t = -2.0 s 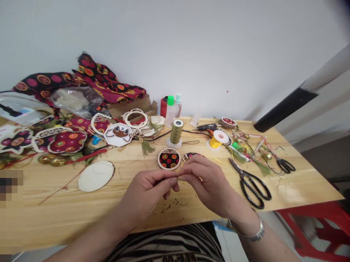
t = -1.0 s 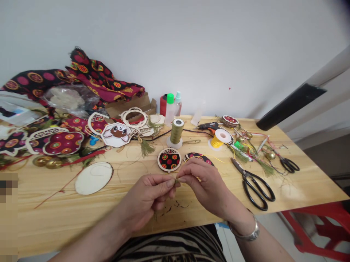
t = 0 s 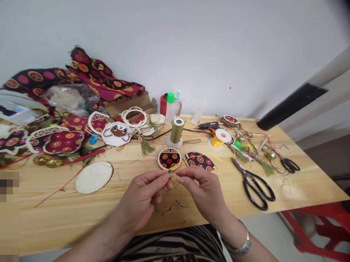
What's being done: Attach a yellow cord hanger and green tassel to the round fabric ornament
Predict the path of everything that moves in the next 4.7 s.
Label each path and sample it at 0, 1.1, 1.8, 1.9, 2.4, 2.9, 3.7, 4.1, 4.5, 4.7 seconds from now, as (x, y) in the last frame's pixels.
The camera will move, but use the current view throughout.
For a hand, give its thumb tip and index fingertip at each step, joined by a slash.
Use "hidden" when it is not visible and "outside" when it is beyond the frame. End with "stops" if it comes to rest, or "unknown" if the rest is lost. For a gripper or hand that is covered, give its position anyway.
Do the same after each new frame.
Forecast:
green tassel with yellow cord loop: (171, 176) (170, 177) (116, 159) (119, 159) (127, 162) stops
round black fabric ornament with wooden frame: (170, 159) (170, 159) (170, 159) (170, 159) (170, 159) (170, 159) (169, 159) (176, 165) stops
left hand: (172, 176)/(173, 180) (171, 176)/(171, 181) (126, 165)/(121, 166) (128, 167)/(125, 167) (131, 167)/(129, 171) (134, 170)/(131, 168) stops
right hand: (180, 175)/(177, 175) (175, 199)/(175, 207) (188, 212)/(185, 215) (190, 197)/(186, 201) (166, 212)/(166, 212) (245, 175)/(246, 184) (164, 168)/(174, 155) (175, 169)/(182, 159) (181, 167)/(183, 172) (213, 149)/(211, 153)

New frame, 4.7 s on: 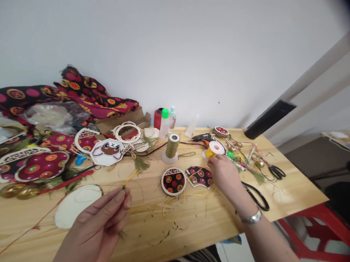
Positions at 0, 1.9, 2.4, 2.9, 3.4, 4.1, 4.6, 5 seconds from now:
green tassel with yellow cord loop: (124, 188) (137, 191) (159, 194) (163, 192) (165, 192) (164, 189) (167, 190) (172, 196)
left hand: (130, 195)/(127, 195) (144, 198)/(143, 198) (163, 197)/(167, 193) (166, 197)/(169, 201) (168, 196)/(171, 200) (167, 195)/(169, 197) (170, 194)/(172, 199) (175, 198)/(176, 205)

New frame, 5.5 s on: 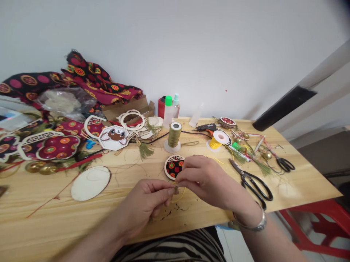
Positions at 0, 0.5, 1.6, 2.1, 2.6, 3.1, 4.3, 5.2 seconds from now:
green tassel with yellow cord loop: (176, 188) (173, 182) (182, 199) (171, 180) (170, 180) (169, 183) stops
left hand: (179, 189)/(177, 197) (174, 184)/(174, 192) (179, 201)/(184, 207) (169, 184)/(173, 186) (166, 184)/(173, 185) (165, 187)/(171, 191) (167, 186)/(170, 195) (165, 187)/(169, 193)
right hand: (180, 181)/(178, 186) (175, 180)/(174, 184) (179, 185)/(180, 190) (179, 188)/(177, 195) (178, 195)/(174, 201) (176, 201)/(172, 211) (177, 193)/(177, 202) (178, 205)/(174, 217)

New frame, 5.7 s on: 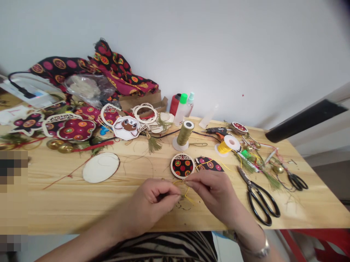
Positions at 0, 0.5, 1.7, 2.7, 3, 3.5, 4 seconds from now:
green tassel with yellow cord loop: (182, 194) (177, 182) (185, 197) (175, 179) (175, 182) (180, 187) (175, 180)
left hand: (178, 194)/(182, 206) (173, 183)/(176, 192) (180, 198)/(182, 210) (171, 181)/(175, 188) (172, 183)/(175, 191) (175, 189)/(179, 196) (170, 182)/(174, 189)
right hand: (189, 183)/(183, 187) (182, 194)/(180, 207) (185, 184)/(180, 188) (181, 200)/(173, 201) (185, 200)/(176, 202) (182, 181)/(179, 191) (180, 194)/(184, 210)

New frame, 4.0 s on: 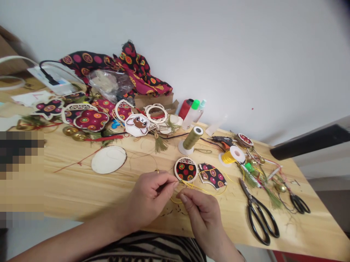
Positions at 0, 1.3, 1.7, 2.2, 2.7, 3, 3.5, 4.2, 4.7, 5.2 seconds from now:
green tassel with yellow cord loop: (180, 182) (182, 185) (181, 185) (183, 188) (185, 190) (184, 187) (185, 189) stops
left hand: (175, 183)/(178, 191) (178, 186)/(181, 195) (177, 185)/(179, 194) (179, 188)/(182, 197) (182, 191)/(182, 201) (181, 187)/(180, 197) (183, 189)/(181, 200) (181, 194)/(189, 197) (176, 195)/(187, 186) (179, 193)/(186, 196)
right hand: (184, 197)/(186, 214) (184, 195)/(183, 209) (185, 201)/(186, 217) (193, 196)/(185, 197) (186, 188)/(181, 194) (184, 192)/(181, 185) (185, 191)/(185, 188) (187, 192)/(187, 190) (188, 191)/(186, 190) (187, 191)/(185, 192)

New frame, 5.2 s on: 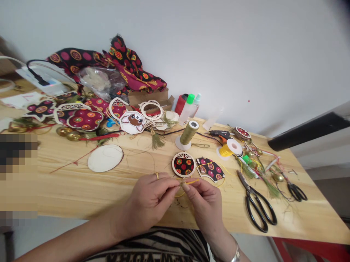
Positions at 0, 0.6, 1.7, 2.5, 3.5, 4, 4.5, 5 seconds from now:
green tassel with yellow cord loop: (182, 184) (180, 183) (176, 180) (182, 190) (179, 181) (181, 186) stops
left hand: (175, 187)/(182, 189) (175, 183)/(179, 189) (172, 182)/(177, 188) (178, 191)/(182, 196) (173, 182)/(178, 187) (178, 190)/(181, 198) (178, 186)/(180, 190) (178, 186)/(181, 189)
right hand: (184, 185)/(181, 186) (181, 190)/(179, 187) (182, 196)/(175, 202) (186, 183)/(182, 190) (186, 196)/(179, 202) (190, 191)/(183, 194) (183, 183)/(181, 179) (181, 186)/(182, 185)

